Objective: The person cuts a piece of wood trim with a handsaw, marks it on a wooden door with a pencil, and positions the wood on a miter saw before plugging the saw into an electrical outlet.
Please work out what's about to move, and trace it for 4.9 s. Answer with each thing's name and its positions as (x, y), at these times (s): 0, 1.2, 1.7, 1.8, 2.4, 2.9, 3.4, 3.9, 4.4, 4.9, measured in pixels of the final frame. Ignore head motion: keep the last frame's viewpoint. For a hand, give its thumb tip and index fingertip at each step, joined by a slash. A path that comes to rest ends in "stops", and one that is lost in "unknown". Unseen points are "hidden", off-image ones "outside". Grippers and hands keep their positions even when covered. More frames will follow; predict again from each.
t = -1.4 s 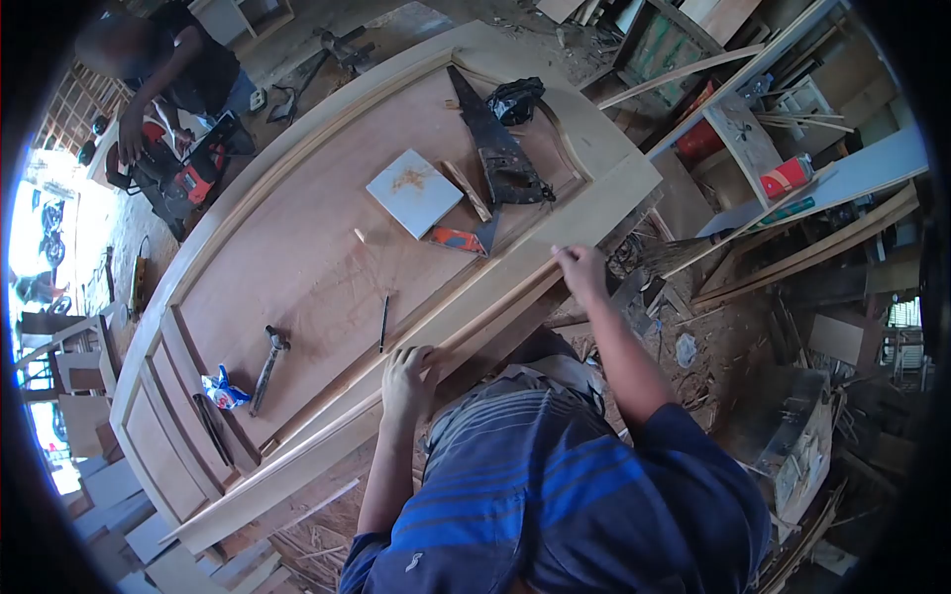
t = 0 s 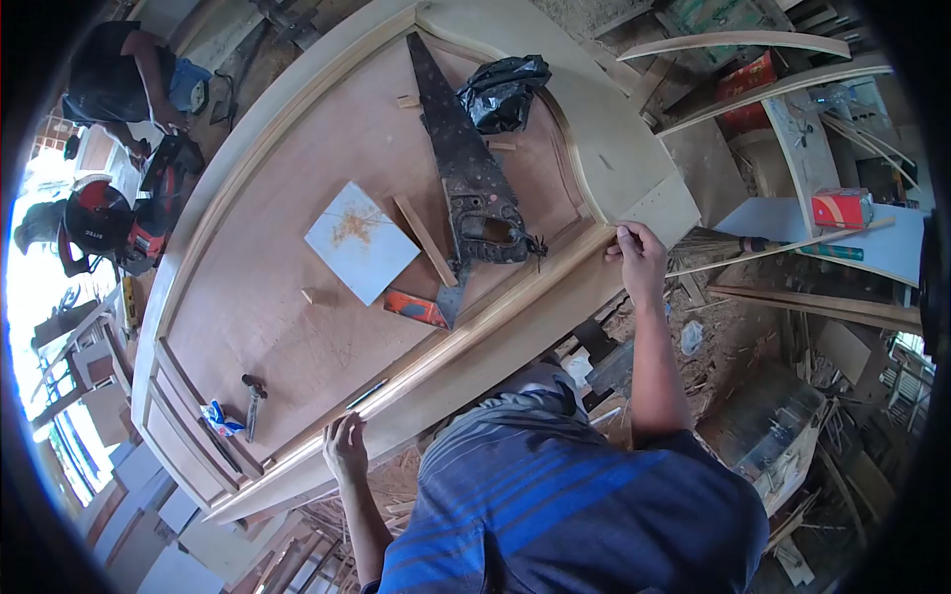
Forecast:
long wooden trim strip: (371, 405) (376, 387) (362, 397) (361, 400) (362, 411) (315, 446) (315, 446) (317, 444) (319, 444) (351, 416)
dark pencil: (367, 394) (367, 394) (367, 394) (367, 394) (367, 394) (367, 394) (358, 395) (388, 405) (419, 410) (646, 241)
right hand: (621, 228)/(616, 226) (623, 224)/(616, 222) (624, 223)/(616, 220) (622, 223)/(615, 223) (552, 216)/(555, 213) (385, 375)/(380, 365) (374, 387)/(376, 384) (386, 413)/(370, 404) (405, 397)/(394, 385) (621, 231)/(631, 219)

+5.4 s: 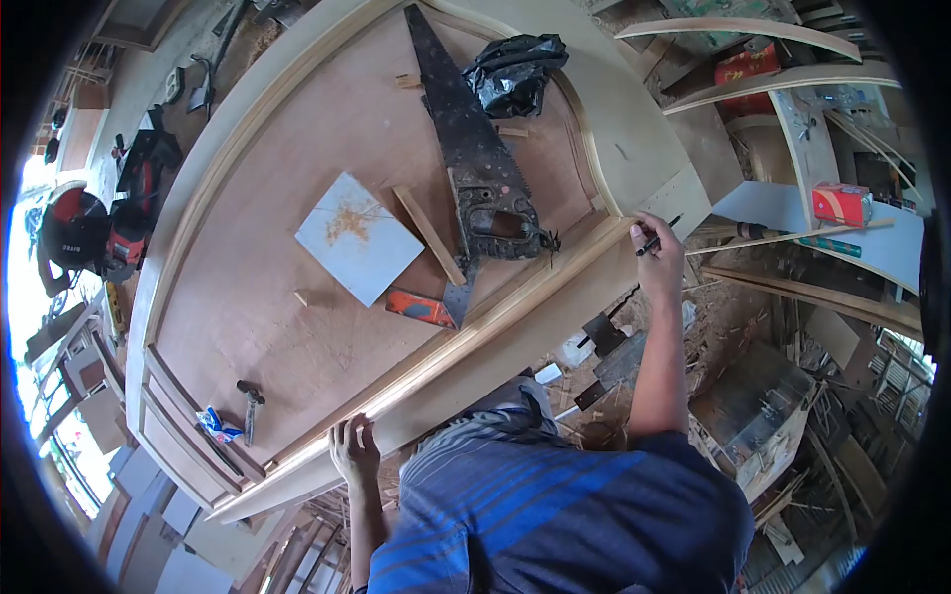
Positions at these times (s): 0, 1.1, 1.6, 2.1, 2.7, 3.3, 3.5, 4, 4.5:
long wooden trim strip: (371, 408) (417, 359) (379, 385) (347, 420) (332, 407) (337, 409) (336, 410) (295, 462) (279, 469)
dark pencil: (658, 236) (653, 241) (648, 242) (651, 209) (666, 191) (665, 198) (662, 196) (444, 341) (280, 439)
left hand: (367, 425)/(362, 420) (368, 422)/(363, 418) (367, 422)/(363, 419) (341, 447)/(337, 445) (297, 469)/(292, 466) (297, 470)/(292, 468) (298, 469)/(293, 468) (294, 472)/(288, 469) (280, 489)/(265, 480)
right hand: (633, 227)/(636, 215) (638, 224)/(636, 218) (631, 222)/(634, 220) (640, 200)/(648, 196) (643, 181)/(654, 176) (642, 184)/(654, 181) (643, 185)/(655, 182) (346, 403)/(345, 390) (274, 431)/(272, 423)

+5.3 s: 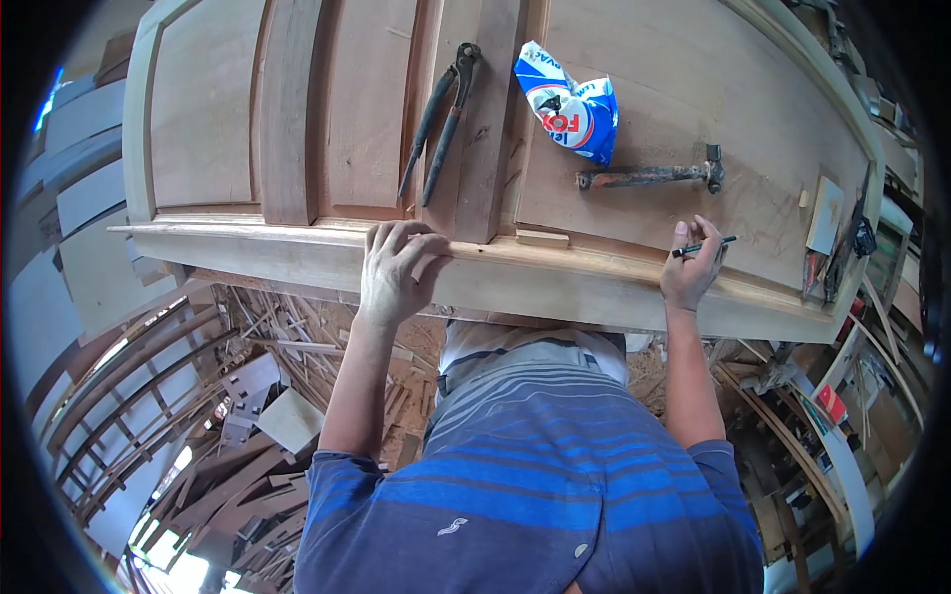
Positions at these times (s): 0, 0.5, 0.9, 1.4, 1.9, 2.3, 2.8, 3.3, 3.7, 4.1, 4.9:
long wooden trim strip: (639, 269) (631, 268) (629, 266) (630, 263) (632, 264) (631, 266) (636, 272) (653, 282) (656, 279) (655, 285) (661, 259)
dark pencil: (703, 247) (707, 251) (537, 222) (529, 222) (530, 222) (528, 222) (551, 216) (608, 278) (645, 287) (725, 318) (823, 267)
left hand: (443, 258)/(442, 236) (437, 192)/(422, 154) (433, 196)/(421, 156) (433, 198)/(424, 157) (432, 197)/(423, 158) (432, 194)/(422, 157) (431, 198)/(422, 158) (430, 203)/(419, 175) (456, 275)/(452, 257) (521, 286)/(522, 279) (521, 287)/(520, 276)
right hand: (680, 225)/(697, 219) (692, 231)/(701, 218) (525, 216)/(504, 224) (514, 225)/(498, 232) (516, 224)/(499, 234) (513, 224)/(498, 233) (542, 209)/(519, 215) (592, 288)/(592, 263) (629, 295)/(630, 279) (726, 297)/(728, 283) (820, 263)/(832, 260)

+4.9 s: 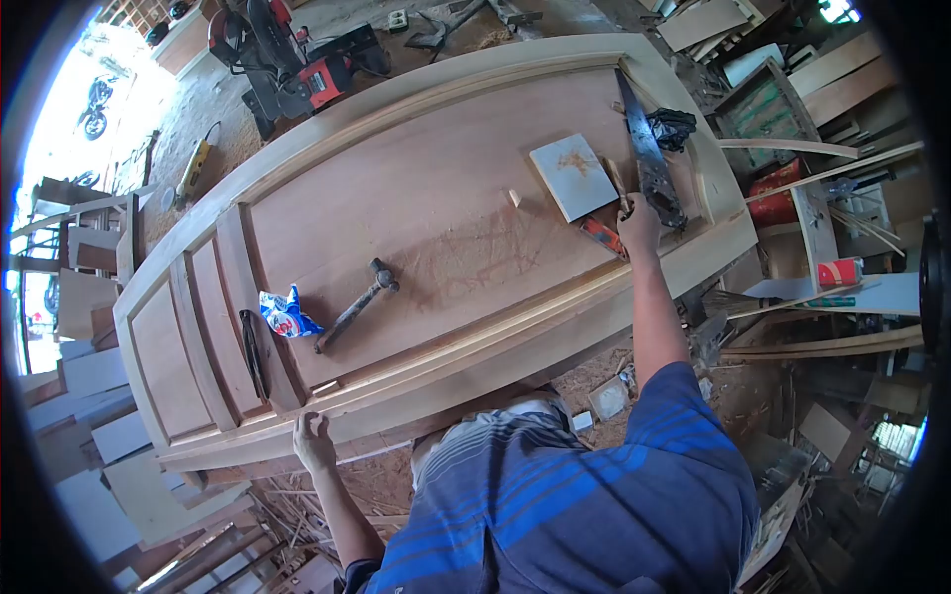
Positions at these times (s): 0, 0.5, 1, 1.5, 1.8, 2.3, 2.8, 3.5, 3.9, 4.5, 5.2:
long wooden trim strip: (431, 353) (427, 368) (381, 399) (393, 392) (395, 384) stops
dark pencil: (627, 211) (553, 286) (387, 440) (368, 456) (379, 459) (369, 453) (371, 450) stops
short mitered wood trim piece: (618, 186) (498, 257) (353, 421) (338, 439) (349, 433) (345, 426) stops
left hand: (323, 422)/(314, 416) (327, 420)/(316, 411) (332, 442)/(294, 410) (327, 429)/(316, 409) (323, 421)/(318, 409) (326, 418)/(321, 394) (347, 430)/(330, 393) stops
right hand: (620, 212)/(631, 194) (528, 276)/(502, 264) (372, 439)/(363, 425) (353, 460)/(350, 446) (360, 458)/(364, 444) (353, 454)/(354, 443) (354, 451)/(358, 439) stops

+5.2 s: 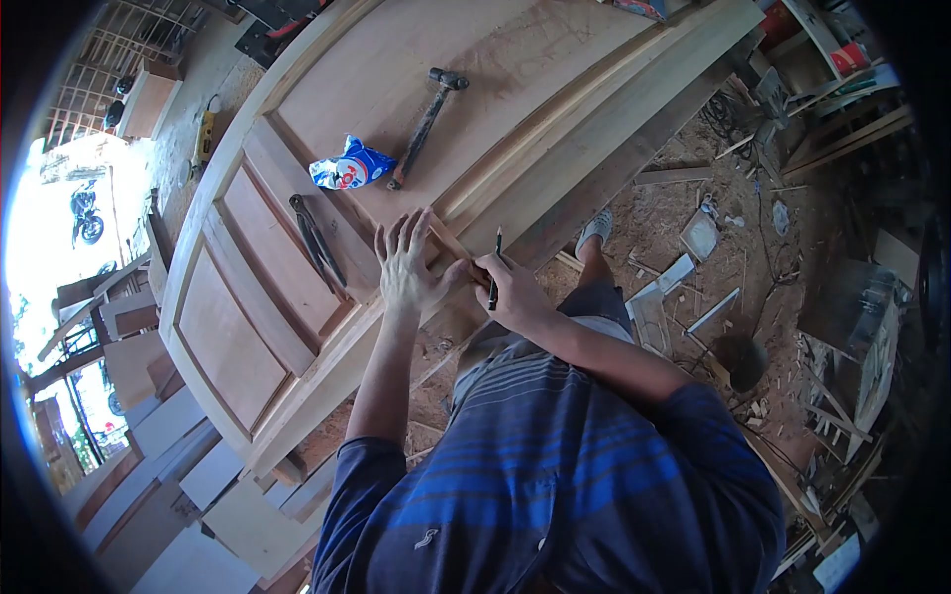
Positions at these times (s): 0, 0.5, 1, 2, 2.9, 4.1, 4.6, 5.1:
dark pencil: (495, 269) (497, 268) (501, 269) (507, 274) (481, 280) (454, 251) (480, 236) (477, 231)
short mitered wood trim piece: (456, 248) (457, 249) (457, 250) (467, 258) (456, 254) (448, 240) (473, 267) (473, 268)
left hand: (464, 263)/(425, 209) (465, 265)/(424, 209) (466, 267)/(427, 212) (462, 270)/(434, 218) (459, 267)/(436, 217) (443, 262)/(434, 220) (463, 271)/(435, 218) (462, 268)/(435, 217)
right hand: (478, 288)/(479, 263) (474, 289)/(477, 260) (480, 286)/(480, 259) (490, 289)/(488, 266) (463, 289)/(464, 267) (432, 285)/(439, 272) (471, 237)/(462, 225) (468, 231)/(458, 228)

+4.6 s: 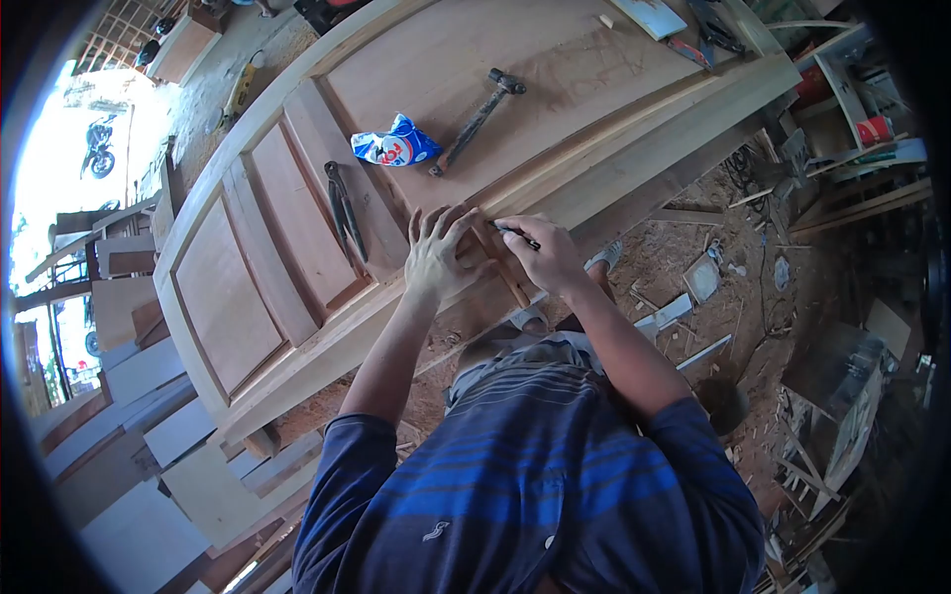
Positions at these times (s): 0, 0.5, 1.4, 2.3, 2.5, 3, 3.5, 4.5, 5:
long wooden trim strip: (547, 178) (544, 179) (544, 179) (525, 176) (526, 173) (529, 175) (545, 178) (535, 176) (534, 175)
dark pencil: (519, 235) (518, 229) (554, 260) (598, 241) (598, 240) (604, 239) (551, 245) (534, 246) (535, 248)
short mitered wood trim piece: (502, 264) (502, 265) (517, 252) (557, 232) (559, 231) (567, 234) (510, 249) (499, 247) (497, 247)
left hand: (491, 267)/(474, 210) (491, 264)/(475, 210) (462, 241)/(449, 226) (454, 225)/(450, 225) (455, 226)/(448, 224) (455, 230)/(449, 229) (474, 255)/(463, 246) (472, 250)/(456, 232) (473, 248)/(459, 233)
right hand: (511, 233)/(502, 221) (510, 227)/(499, 223) (549, 278)/(544, 267) (588, 259)/(587, 245) (589, 259)/(588, 245) (599, 261)/(597, 247) (551, 266)/(543, 253) (533, 264)/(526, 251) (530, 266)/(525, 251)

